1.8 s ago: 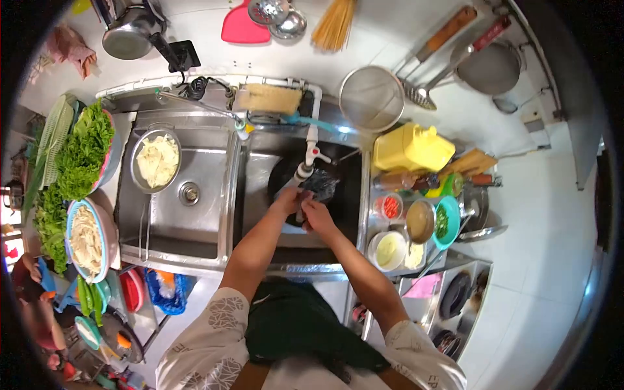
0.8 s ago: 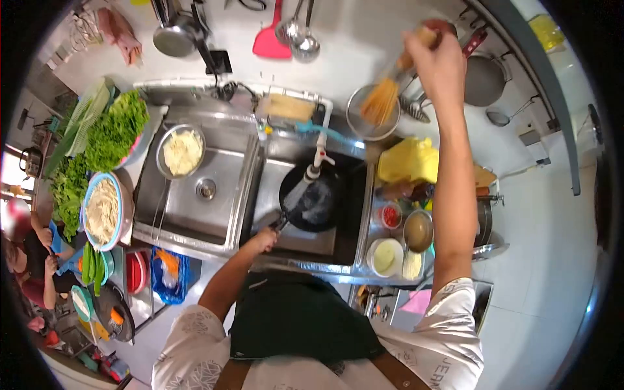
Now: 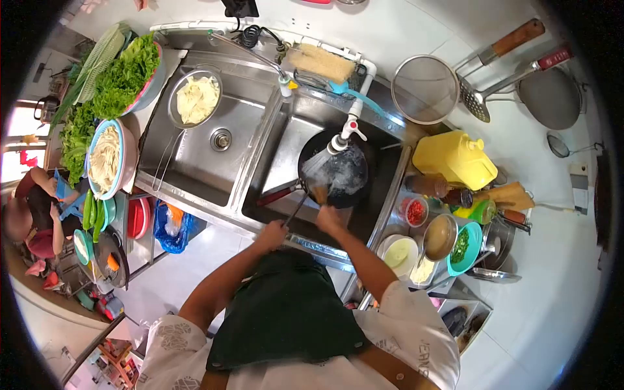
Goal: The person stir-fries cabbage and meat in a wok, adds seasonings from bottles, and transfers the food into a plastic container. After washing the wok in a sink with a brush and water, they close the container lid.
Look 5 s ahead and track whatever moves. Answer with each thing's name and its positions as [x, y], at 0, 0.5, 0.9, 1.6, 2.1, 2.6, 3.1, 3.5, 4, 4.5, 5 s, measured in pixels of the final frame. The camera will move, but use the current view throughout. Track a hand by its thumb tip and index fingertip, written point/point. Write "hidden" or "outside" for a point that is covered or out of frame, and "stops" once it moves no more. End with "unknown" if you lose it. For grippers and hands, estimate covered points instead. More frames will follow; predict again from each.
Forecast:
long metal spatula: [298, 207] [296, 206] [287, 210] [272, 184] [265, 177] [267, 174] [270, 168] [266, 167] [276, 177] [277, 193] [289, 188]
bamboo wok brush: [321, 196] [338, 183] [316, 186] [356, 180] [321, 197] [353, 179] [340, 210] [364, 179] [360, 194] [325, 202] [352, 193]
left hand: [287, 227]/[283, 229] [282, 230]/[274, 228] [265, 231]/[262, 246] [251, 230]/[251, 245] [244, 222]/[246, 236] [244, 220]/[244, 236] [244, 214]/[243, 228] [242, 215]/[243, 228] [252, 215]/[249, 226] [267, 216]/[262, 215] [334, 171]/[339, 165]
right hand: [323, 207]/[325, 207] [335, 193]/[338, 197] [322, 201]/[324, 200] [352, 191]/[356, 192] [328, 192]/[334, 193] [340, 196]/[344, 193] [335, 212]/[343, 205] [357, 192]/[364, 188] [351, 209]/[362, 203] [325, 211]/[328, 213] [365, 209]/[366, 205]

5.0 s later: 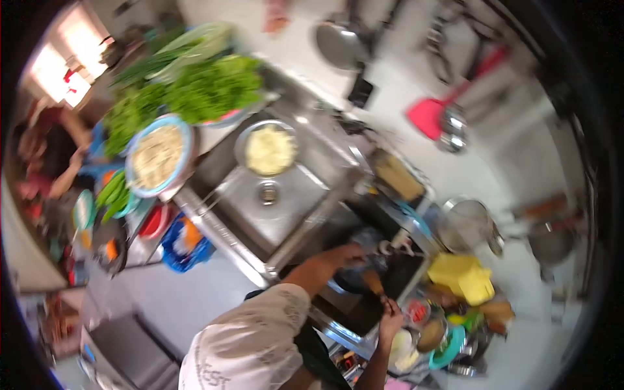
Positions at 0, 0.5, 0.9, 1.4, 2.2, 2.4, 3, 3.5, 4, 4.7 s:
black wok with red handle: [362, 263] [357, 258] [362, 259] [362, 258] [352, 279] [358, 282] [376, 326] outside outside outside
long metal spatula: [322, 266] [326, 263] [335, 268] [327, 273] [330, 292] [333, 301] [340, 365] outside outside outside
bamboo wok brush: [376, 287] [471, 248] [516, 195] [516, 189] [501, 162] [501, 162] [501, 162] [501, 162] hidden hidden
white tap handle with red dot: [407, 245] [407, 245] [407, 245] [407, 245] [406, 245] [405, 244] [423, 309] hidden hidden hidden
left hand: [364, 263]/[369, 259] [310, 275]/[308, 270] [317, 284]/[312, 284] [316, 283]/[312, 285] [336, 306]/[331, 306] [334, 310]/[335, 314] [289, 381]/[290, 375] outside outside outside
right hand: [387, 304]/[388, 301] [526, 230]/[524, 224] [560, 145]/[551, 143] [545, 127]/[543, 131] [396, 252]/[400, 252] [389, 248]/[392, 247] outside outside outside outside

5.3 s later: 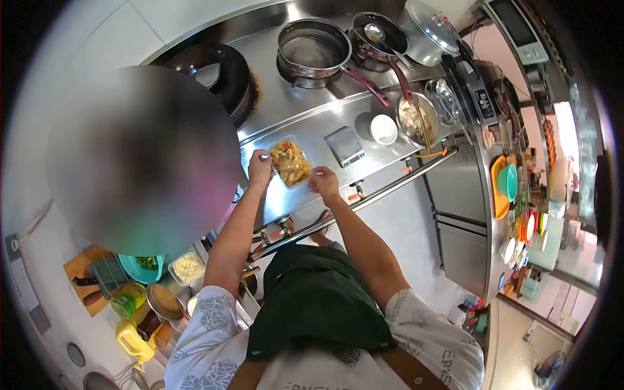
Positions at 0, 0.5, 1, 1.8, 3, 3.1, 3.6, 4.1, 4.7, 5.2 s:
clear plastic container of stir-fry: [291, 163] [321, 184] [437, 234] [498, 242] [501, 229] stops
clear plastic container lid: hidden hidden hidden hidden hidden hidden hidden hidden [540, 233] [517, 230]
left hand: [271, 157]/[268, 153] [303, 180]/[299, 171] [435, 224]/[437, 216] [503, 231]/[503, 229] unknown
right hand: [312, 174]/[311, 172] [344, 196]/[344, 195] [446, 252]/[445, 252] [498, 254]/[498, 254] [502, 261]/[501, 260] [501, 262]/[499, 260] [497, 257]/[494, 257] [499, 259]/[497, 257] [537, 242]/[534, 237] [517, 243]/[516, 241]

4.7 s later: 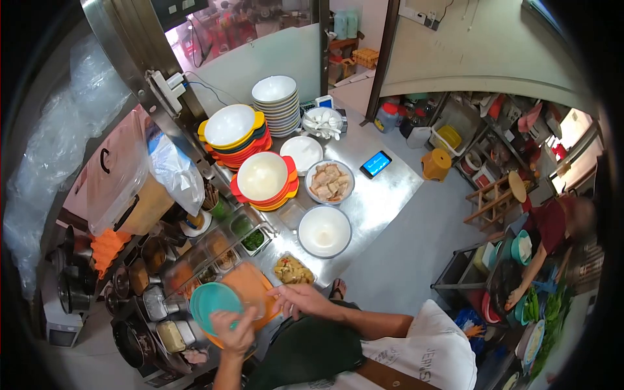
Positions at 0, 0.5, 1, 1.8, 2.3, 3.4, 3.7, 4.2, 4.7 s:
clear plastic container lid: [255, 304] [280, 303] [304, 278] [289, 273] [286, 271] [287, 272] [288, 271] stops
left hand: [248, 320]/[253, 312] [279, 316]/[272, 311] [298, 285]/[294, 290] [285, 287]/[282, 289] [282, 285]/[271, 272] [307, 278]/[292, 261] [307, 279]/[295, 260] stops
right hand: [280, 293]/[273, 296] [304, 304]/[301, 297] [319, 273]/[318, 267] [309, 275]/[308, 270] [310, 279]/[300, 261] [310, 276]/[308, 274] [310, 273]/[309, 273] [309, 271]/[308, 273] [303, 267]/[305, 270]

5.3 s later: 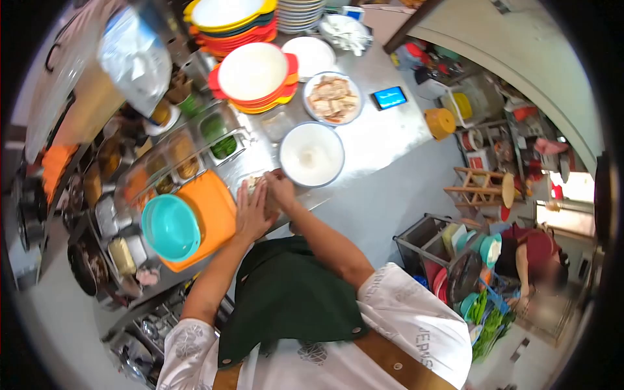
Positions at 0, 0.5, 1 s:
left hand: [276, 214]/[265, 183] [262, 194]/[256, 172] [239, 191]/[236, 176]
right hand: [268, 172]/[270, 177] [267, 175]/[276, 170] [246, 197]/[253, 174]

